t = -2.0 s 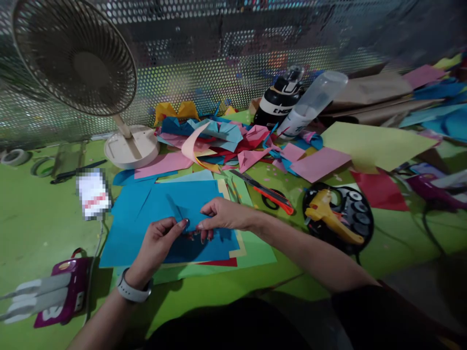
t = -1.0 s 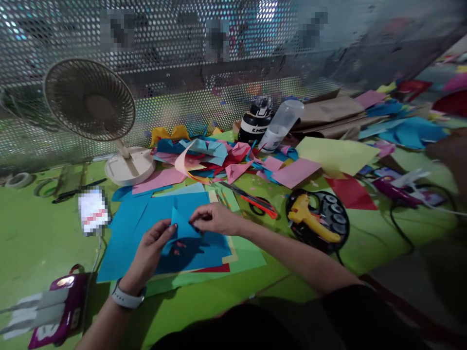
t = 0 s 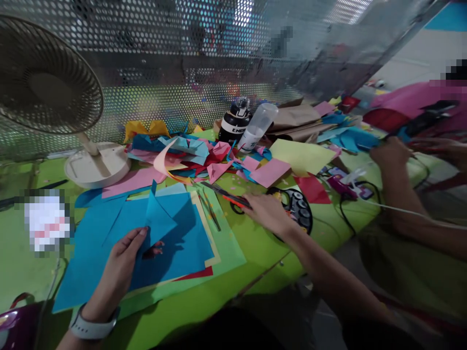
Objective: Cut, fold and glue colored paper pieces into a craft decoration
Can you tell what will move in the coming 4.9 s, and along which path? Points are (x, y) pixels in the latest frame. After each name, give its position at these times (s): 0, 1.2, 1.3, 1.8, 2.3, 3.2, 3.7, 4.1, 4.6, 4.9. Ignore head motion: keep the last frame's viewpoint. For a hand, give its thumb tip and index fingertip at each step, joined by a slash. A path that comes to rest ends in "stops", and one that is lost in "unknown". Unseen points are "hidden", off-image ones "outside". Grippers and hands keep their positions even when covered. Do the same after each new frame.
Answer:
folded blue paper piece: (157, 216) (151, 224) (150, 223) (146, 221) (152, 220) (157, 221) (156, 221) (159, 223) stops
black-handled scissors: (236, 204) (237, 206) (247, 207) (203, 251) (193, 245) stops
orange utility knife: (233, 199) (201, 212) stops
left hand: (151, 229)/(149, 231) (141, 232)/(142, 241) (138, 230)/(141, 240) (135, 230)/(136, 239) (142, 231)/(144, 239) (144, 233)/(147, 241) (144, 232)/(146, 242) (147, 234)/(148, 246) stops
right hand: (244, 205)/(245, 200) (244, 212)/(251, 208) (251, 213)/(259, 210) (198, 268)/(208, 249) (195, 262)/(204, 251) (195, 259)/(205, 252) (194, 264)/(206, 251) stops

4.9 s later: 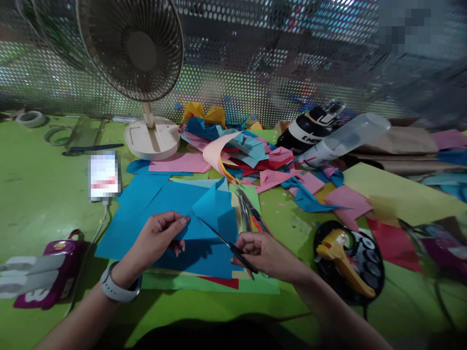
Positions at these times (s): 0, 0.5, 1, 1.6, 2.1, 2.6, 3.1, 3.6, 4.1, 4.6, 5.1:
folded blue paper piece: (204, 211) (195, 224) (179, 270) (190, 212) (192, 212) (200, 219) (201, 220) (199, 219) (192, 214) (189, 232) (197, 257)
black-handled scissors: (231, 246) (232, 230) (239, 239) (251, 232) (239, 257) (236, 255) (233, 255) (232, 254) (257, 220) (281, 210) (283, 210)
left hand: (192, 219)/(187, 230) (173, 204)/(182, 227) (193, 231)/(165, 250) (183, 218)/(185, 207) (182, 218)/(187, 206) (188, 226)/(193, 215) (189, 227)/(194, 214) (190, 225)/(195, 215) (184, 219)/(187, 208) (185, 226)/(188, 222) (196, 251)/(201, 247)
right hand: (229, 267)/(239, 258) (241, 237)/(243, 231) (255, 241)/(249, 238) (246, 249)/(248, 249) (242, 273)/(247, 271) (235, 272)/(241, 269) (229, 273)/(241, 267) (231, 270)/(241, 267) (259, 232)/(261, 232) (286, 210)/(290, 202) (205, 248)/(205, 244)

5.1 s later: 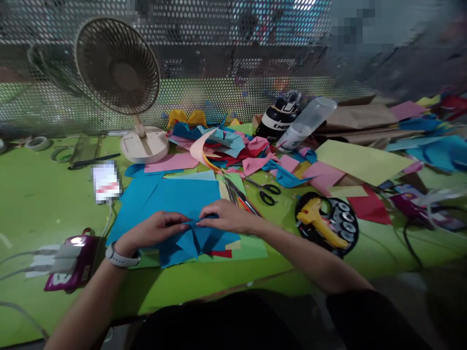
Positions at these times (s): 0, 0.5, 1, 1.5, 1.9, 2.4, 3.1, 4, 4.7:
folded blue paper piece: (191, 233) (194, 218) (199, 210) (195, 214) (194, 212) (195, 211) (192, 212) (192, 211) (188, 212)
left hand: (189, 227)/(195, 227) (173, 212)/(169, 207) (184, 215)/(195, 207) (187, 213)/(191, 207) (186, 213)/(189, 208) (184, 211)/(188, 208) (185, 212)/(189, 210) (183, 215)/(189, 208) (185, 230)/(193, 219)
right hand: (197, 225)/(198, 224) (205, 213)/(213, 217) (216, 213)/(198, 197) (201, 216)/(199, 216) (199, 210)/(201, 215) (200, 215)/(200, 207) (198, 210)/(196, 211) (198, 211)/(197, 201) (198, 211)/(196, 200)

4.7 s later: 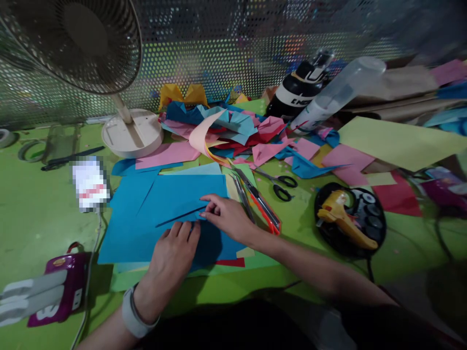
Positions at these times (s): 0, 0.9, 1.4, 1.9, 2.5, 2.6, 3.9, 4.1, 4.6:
folded blue paper piece: (190, 217) (191, 215) (191, 215) (191, 216) (192, 216) (192, 216) (197, 214) (197, 215) (198, 211)
right hand: (201, 215)/(198, 200) (201, 216)/(198, 206) (201, 215)/(197, 205) (201, 213)/(198, 206) (202, 213)/(198, 207) (202, 213)/(198, 207) (207, 241)/(203, 217) stops

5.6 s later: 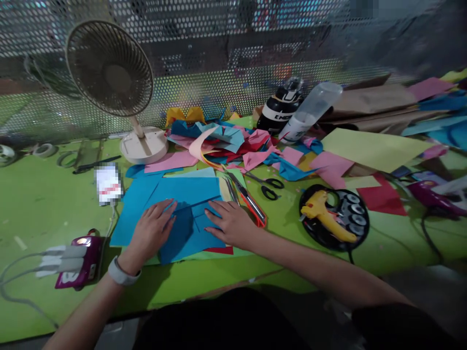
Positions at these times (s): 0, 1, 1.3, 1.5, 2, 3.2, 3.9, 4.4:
left hand: (174, 219)/(179, 205) (173, 217)/(183, 212) (182, 222)/(185, 215) (186, 222)/(186, 224) (188, 227)/(191, 223) (180, 223)/(189, 213) (181, 225)/(189, 218) (183, 226)/(191, 218)
right hand: (207, 228)/(205, 212) (193, 222)/(191, 221) (192, 219)/(195, 220) (191, 217)/(193, 219) (193, 216)/(194, 218) (198, 215)/(190, 213) stops

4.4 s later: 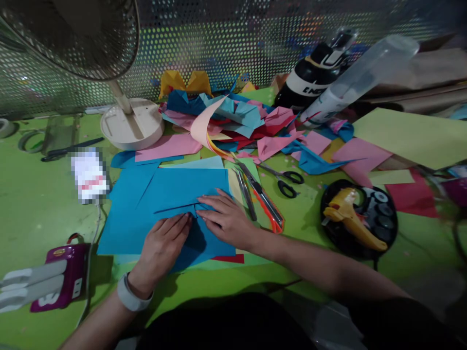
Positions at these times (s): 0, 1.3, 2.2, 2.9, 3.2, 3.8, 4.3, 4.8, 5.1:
left hand: (185, 232)/(194, 221) (179, 231)/(193, 221) (180, 232)/(192, 221) (180, 231)/(193, 219) (181, 232)/(194, 220) (179, 231)/(192, 218) (179, 232)/(193, 220) (180, 233)/(192, 220) (175, 240)/(187, 224)
right hand: (205, 217)/(196, 214) (203, 216)/(191, 209) (201, 218)/(192, 209) (200, 219)/(192, 209) (199, 219)/(192, 208) (208, 215)/(195, 208) (198, 235)/(192, 215) (194, 240)/(189, 216) (195, 238)/(190, 216)

